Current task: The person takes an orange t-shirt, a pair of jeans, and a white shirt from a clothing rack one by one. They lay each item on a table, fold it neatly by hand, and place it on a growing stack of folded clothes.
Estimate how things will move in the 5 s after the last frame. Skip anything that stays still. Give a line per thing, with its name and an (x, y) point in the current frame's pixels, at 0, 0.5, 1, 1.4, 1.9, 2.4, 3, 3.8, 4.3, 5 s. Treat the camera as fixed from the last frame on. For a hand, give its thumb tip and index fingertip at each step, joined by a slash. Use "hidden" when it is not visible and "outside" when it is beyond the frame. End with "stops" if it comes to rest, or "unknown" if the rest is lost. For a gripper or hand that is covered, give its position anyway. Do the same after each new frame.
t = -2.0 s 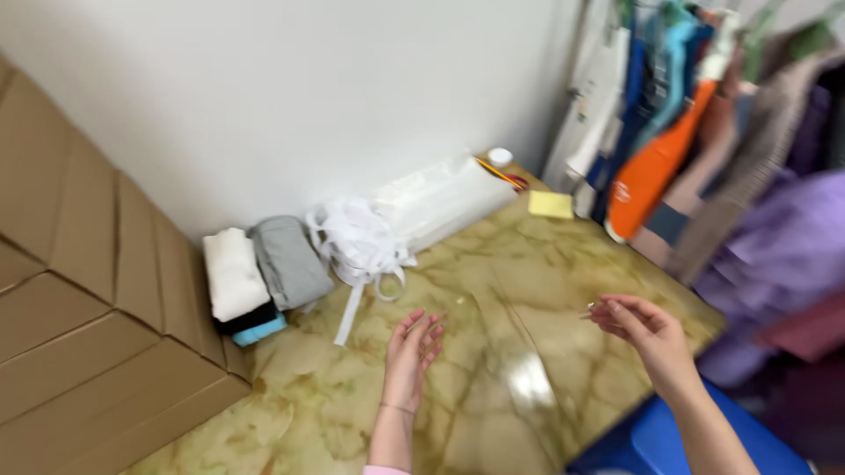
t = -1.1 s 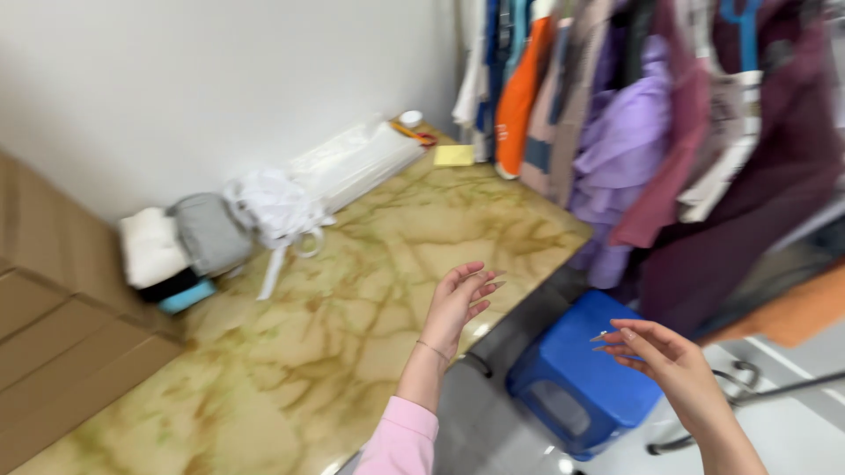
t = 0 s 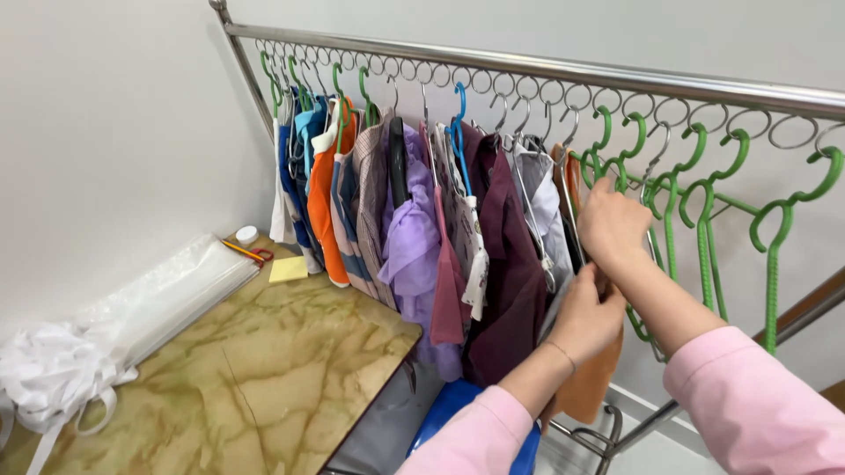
orange printed t-shirt: (588, 336) (616, 321) (676, 388) (641, 420) (552, 436) (543, 401) (496, 455) outside outside outside
green plastic hanger: (590, 178) (616, 193) (639, 251) (655, 326) (664, 251) (602, 233) (585, 234) hidden hidden hidden
left hand: (623, 289)/(608, 265) (656, 289)/(629, 270) (730, 439)/(723, 436) outside (555, 378)/(542, 396) (554, 331)/(554, 344) (460, 394)/(473, 395) outside outside outside
right hand: (592, 208)/(606, 198) (622, 218)/(646, 245) (640, 259)/(664, 284) (626, 300)/(651, 299) (640, 220)/(684, 225) (610, 207)/(613, 218) (493, 450)/(516, 434) outside outside outside

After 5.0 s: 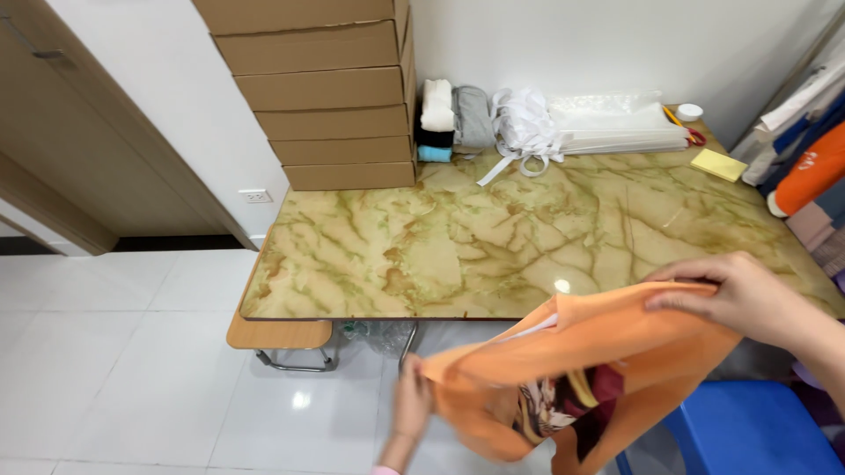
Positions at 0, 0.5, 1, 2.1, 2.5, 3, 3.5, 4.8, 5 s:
orange printed t-shirt: (568, 376) (542, 381) (550, 285) (516, 247) (522, 269) (524, 275) (530, 288) (532, 266) (532, 269)
left hand: (425, 376)/(429, 373) (407, 371)/(413, 361) (377, 212)/(379, 211) (413, 222)/(399, 209) (422, 295)/(412, 299) (417, 345)/(407, 352) (387, 266)/(363, 277) (470, 231)/(456, 212) (470, 225)/(455, 209)
right hand: (650, 311)/(643, 294) (769, 335)/(740, 306) (773, 191)/(753, 207) (607, 189)/(614, 184) (666, 294)/(673, 313) (672, 339)/(680, 355) (577, 268)/(577, 260) (655, 238)/(701, 235) (652, 235)/(667, 247)

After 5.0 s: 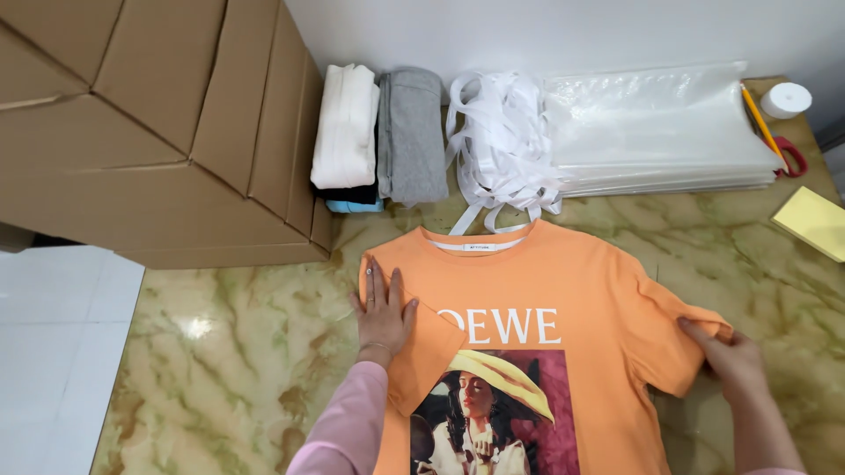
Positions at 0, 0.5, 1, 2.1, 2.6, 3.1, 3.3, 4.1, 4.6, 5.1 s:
orange printed t-shirt: (502, 363) (500, 370) (499, 373) (491, 368) (494, 368) (497, 374) (497, 393) (502, 430) (504, 416) (505, 437)
left hand: (415, 299)/(395, 269) (528, 338)/(529, 329) (547, 320)/(547, 329) (419, 320)/(416, 320) (370, 278)/(352, 273) (356, 299)/(360, 292) (352, 315)/(362, 310) (371, 420)/(370, 397) (376, 349)/(371, 326) (375, 387)/(366, 351)
right hand: (681, 321)/(700, 334) (721, 302)/(740, 310) (605, 399)/(601, 345) (571, 402)/(555, 357) (603, 281)/(624, 263) (642, 298)/(637, 293) (643, 308)/(634, 299) (631, 413)/(640, 404) (618, 335)/(618, 315) (622, 388)/(619, 349)

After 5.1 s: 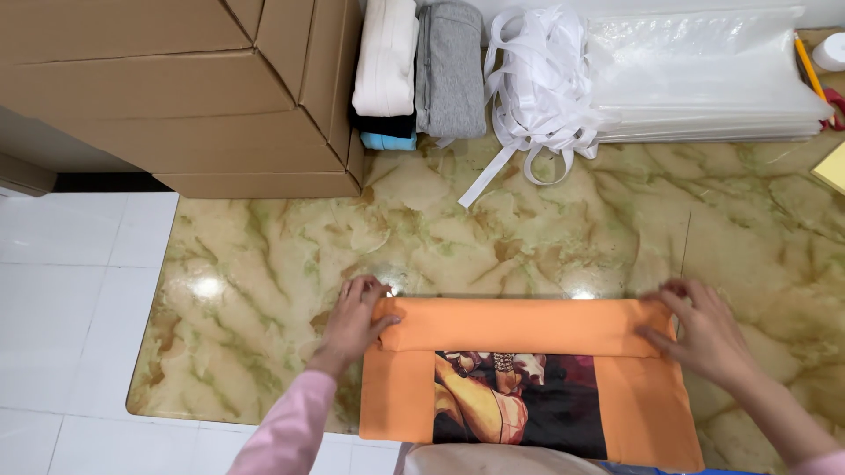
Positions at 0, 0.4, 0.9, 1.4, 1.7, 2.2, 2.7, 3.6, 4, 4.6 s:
orange printed t-shirt: (522, 376) (523, 361) (535, 385) (518, 320) (511, 297) (507, 299) (497, 264) (502, 244) (518, 257) (521, 275)
left hand: (397, 324)/(389, 291) (392, 296)/(381, 286) (403, 366)/(394, 357) (373, 308)/(374, 296) (360, 318)/(367, 315) (389, 309)/(380, 314) (363, 249)/(353, 254) (363, 234)/(353, 214) (403, 241)/(401, 211) (399, 289)/(387, 268)
right hand: (641, 335)/(641, 299) (633, 286)/(638, 267) (676, 368)/(664, 345) (660, 288)/(653, 269) (651, 310)/(640, 283) (628, 303)/(618, 248) (635, 290)/(602, 262) (638, 288)/(608, 259) (620, 260)/(624, 229) (639, 320)/(631, 279)

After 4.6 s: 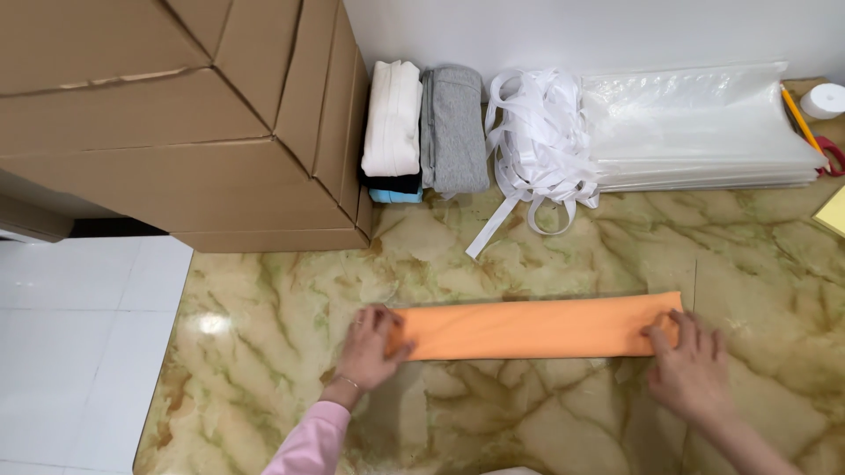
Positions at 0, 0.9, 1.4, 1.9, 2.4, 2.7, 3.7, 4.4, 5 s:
orange printed t-shirt: (531, 329) (515, 354) (543, 354) (570, 361) (498, 159) (461, 135) (440, 122) stops
left hand: (407, 343)/(395, 320) (532, 308)/(520, 322) (530, 323)/(514, 305) (564, 372)/(545, 353) (447, 261)/(446, 248) (455, 317)/(450, 304) (444, 290)/(448, 279) outside/(631, 464) outside
right hand: (655, 371)/(644, 328) (493, 350)/(466, 352) (558, 357)/(533, 368) (584, 349)/(575, 354) (510, 142)/(506, 150) (464, 112)/(469, 131) (657, 333)/(646, 318) outside unknown

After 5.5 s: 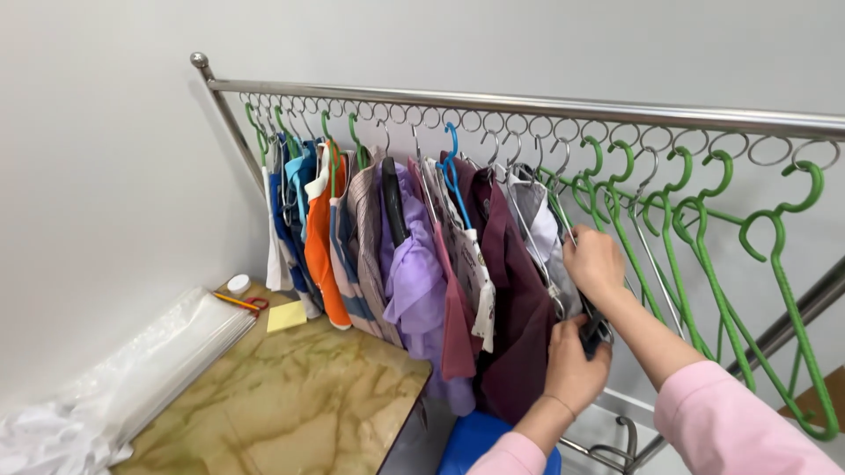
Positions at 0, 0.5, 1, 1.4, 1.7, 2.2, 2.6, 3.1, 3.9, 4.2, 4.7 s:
faded blue jeans: (591, 330) (595, 306) (648, 408) outside outside outside outside outside outside outside outside
metal wire hanger: (570, 244) (607, 255) (676, 345) outside outside outside outside outside (812, 459) (714, 395) (608, 251)
left hand: (603, 345)/(585, 318) (633, 351)/(616, 340) outside outside outside outside outside outside outside outside (614, 452)/outside
right hand: (571, 241)/(574, 247) (599, 231)/(596, 235) (675, 345)/(666, 328) outside/(748, 465) outside outside outside outside outside (727, 393)/(749, 412) (615, 239)/(619, 249)

